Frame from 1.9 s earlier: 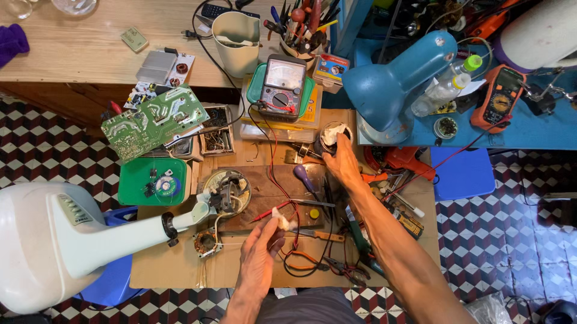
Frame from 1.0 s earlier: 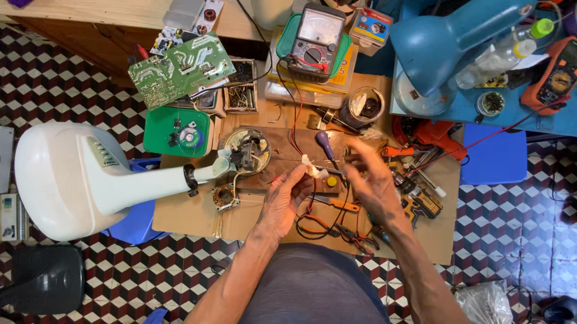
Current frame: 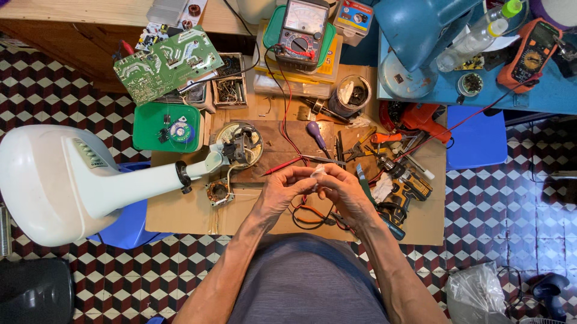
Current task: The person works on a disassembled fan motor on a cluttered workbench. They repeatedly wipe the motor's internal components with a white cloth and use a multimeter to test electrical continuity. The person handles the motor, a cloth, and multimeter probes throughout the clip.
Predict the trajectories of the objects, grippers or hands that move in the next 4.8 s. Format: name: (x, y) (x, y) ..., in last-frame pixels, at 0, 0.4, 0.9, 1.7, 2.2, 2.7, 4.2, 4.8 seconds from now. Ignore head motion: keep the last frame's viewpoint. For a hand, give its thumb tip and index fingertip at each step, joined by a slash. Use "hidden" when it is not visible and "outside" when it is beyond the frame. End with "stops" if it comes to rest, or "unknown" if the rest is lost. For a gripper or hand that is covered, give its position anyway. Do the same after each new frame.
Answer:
small white cloth wad: (318, 171) (312, 180) (313, 180) (292, 181) (280, 184) (279, 183) (261, 181) (256, 183)
left hand: (310, 179)/(314, 174) (307, 176)/(310, 174) (304, 178)/(310, 173) (288, 179)/(295, 182) (273, 180)/(283, 181) (273, 178)/(278, 178) (253, 175)/(259, 176) (246, 176)/(252, 180)
right hand: (319, 175)/(317, 171) (317, 191)/(318, 181) (321, 181)/(316, 180) (296, 180)/(298, 178) (286, 181)/(285, 182) (286, 176)/(286, 178) (337, 141)/(335, 144) (347, 89)/(349, 89)

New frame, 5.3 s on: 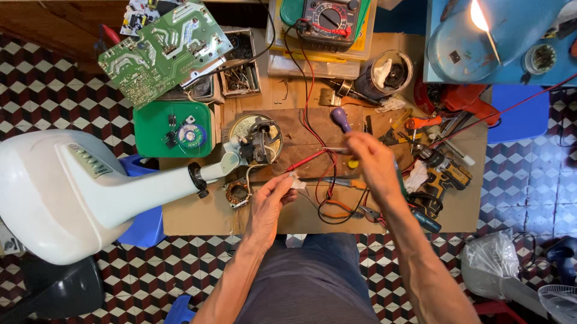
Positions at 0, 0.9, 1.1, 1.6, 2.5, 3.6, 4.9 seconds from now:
small white cloth wad: (297, 182) (309, 188) (297, 193) (251, 201) (266, 190) (329, 171) (342, 183)
metal tweezers: (335, 149) (335, 149) (335, 149) (335, 149) (335, 149) (346, 188) (354, 205)
left hand: (285, 183)/(292, 178) (305, 193)/(309, 184) (292, 196)/(294, 192) (247, 203)/(250, 200) (261, 191)/(263, 188) (322, 176)/(323, 167) (330, 183)/(339, 176)
right hand: (355, 144)/(348, 139) (314, 189)/(310, 186) (307, 201)/(303, 197) (285, 217)/(289, 220) (352, 170)/(355, 163) (352, 205)/(348, 185) (361, 210)/(345, 203)

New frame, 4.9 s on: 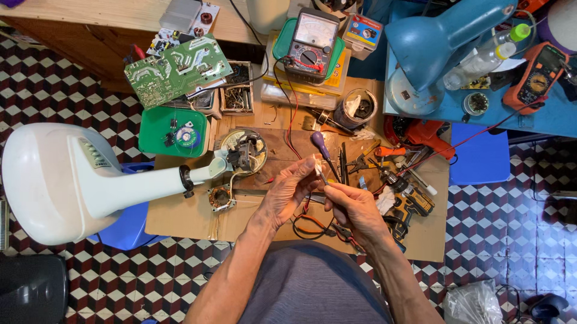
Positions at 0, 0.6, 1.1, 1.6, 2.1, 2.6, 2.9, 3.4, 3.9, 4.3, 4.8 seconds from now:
small white cloth wad: (317, 166) (294, 182) (356, 149) (524, 138) (526, 141) (376, 121) (373, 132) (388, 137) (405, 144) (410, 132) (499, 122)
metal tweezers: (325, 179) (298, 189) (363, 163) (533, 158) (544, 160) (403, 138) (380, 137) (401, 145) (412, 147) (426, 144) (507, 143)
clear plastic bottle with yellow neck: (477, 66) (477, 66) (477, 66) (512, 44) (505, 102) (367, 126) (350, 126) (369, 130) (387, 132) (380, 128) (486, 115)
left hand: (308, 163)/(317, 161) (281, 174)/(289, 171) (355, 145)/(358, 142) (524, 67)/(502, 28) (511, 114)/(523, 82) (361, 133)/(377, 103) (337, 133)/(349, 100) (360, 139)/(368, 107) (375, 137)/(389, 107) (385, 142)/(380, 110) (493, 129)/(489, 95)
right hand: (331, 187)/(320, 185) (303, 198)/(302, 188) (365, 177)/(358, 178) (520, 178)/(501, 179) (538, 182)/(520, 186) (412, 146)/(411, 149) (382, 136)/(393, 149) (409, 153)/(406, 159) (414, 149)/(417, 167) (430, 155)/(419, 166) (504, 161)/(489, 164)

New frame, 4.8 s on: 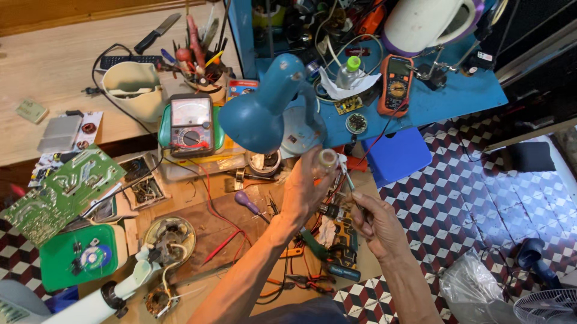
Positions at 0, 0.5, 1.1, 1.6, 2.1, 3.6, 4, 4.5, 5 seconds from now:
small white cloth wad: (343, 161) (368, 142) (233, 190) (234, 199) (234, 214) (198, 255) (196, 270) (194, 265) (160, 273)
metal tweezers: (350, 181) (375, 167) (247, 209) (244, 218) (241, 232) (210, 256) (208, 271) (207, 266) (178, 270)
clear plastic bottle with yellow neck: (323, 163) (339, 149) (204, 211) (179, 212) (158, 194) (160, 208) stops
metal fan motor housing: (169, 248) (169, 248) (169, 248) (169, 248) (169, 248) (169, 248) (171, 259) (169, 260) (166, 270)
left hand: (335, 172)/(318, 146) (345, 161)/(331, 133) (216, 216)/(196, 193) (195, 211)/(176, 205) (175, 196)/(153, 188) (182, 289)/(184, 291) (171, 273)/(173, 279) (159, 262)/(171, 264) (138, 269)/(160, 265)
right hand: (360, 194)/(351, 200) (385, 177)/(375, 183) (260, 213)/(254, 226) (254, 224)/(248, 235) (251, 239)/(244, 250) (216, 259)/(229, 269) (214, 273)/(228, 282) (213, 268)/(225, 278) (181, 272)/(187, 272)

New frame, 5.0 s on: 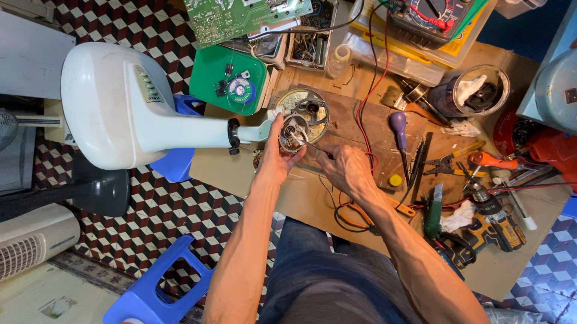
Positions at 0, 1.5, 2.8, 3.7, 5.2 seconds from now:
left hand: (277, 118)/(289, 124) (290, 121)/(295, 125) (289, 126)/(288, 127) stops
right hand: (318, 153)/(319, 155) (312, 153)/(315, 146) (304, 148)/(311, 147) (311, 149)/(309, 151) (309, 149)/(311, 151)

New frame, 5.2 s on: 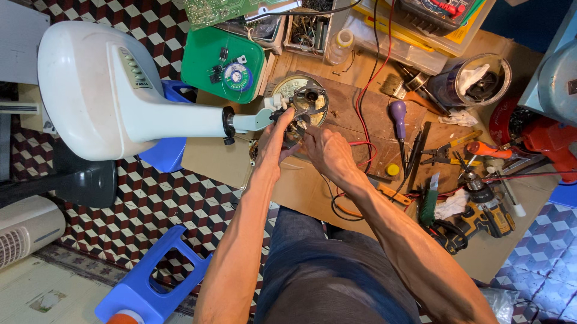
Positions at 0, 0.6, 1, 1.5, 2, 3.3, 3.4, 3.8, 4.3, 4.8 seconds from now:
small white cloth wad: hidden (301, 124) (300, 124) (299, 126) (297, 127) (328, 131) (329, 136) (320, 130) (320, 132) hidden
metal tweezers: (304, 130) (306, 128) (305, 130) (305, 133) (305, 136) (329, 146) (329, 149) (332, 149) (338, 135) (343, 124)
metal fan motor housing: (297, 128) (296, 127) (297, 127) (295, 125) (293, 122) (301, 99) stops
left hand: (289, 113)/(289, 118) (287, 110)/(288, 113) (286, 108)/(292, 114) (284, 106)/(293, 116) (277, 105)/(290, 115) (319, 136)/(318, 128) (325, 135)/(326, 128) (313, 123)/(319, 124) (312, 130)/(316, 128) (280, 129)/(276, 113)
right hand: (307, 136)/(308, 138) (308, 135)/(310, 139) (307, 130)/(303, 140) (303, 141)/(307, 132) (309, 138)/(303, 143) (333, 157)/(322, 157) (332, 156)/(326, 155) (330, 163)/(336, 158) (329, 142)/(326, 140) (329, 130)/(331, 134)

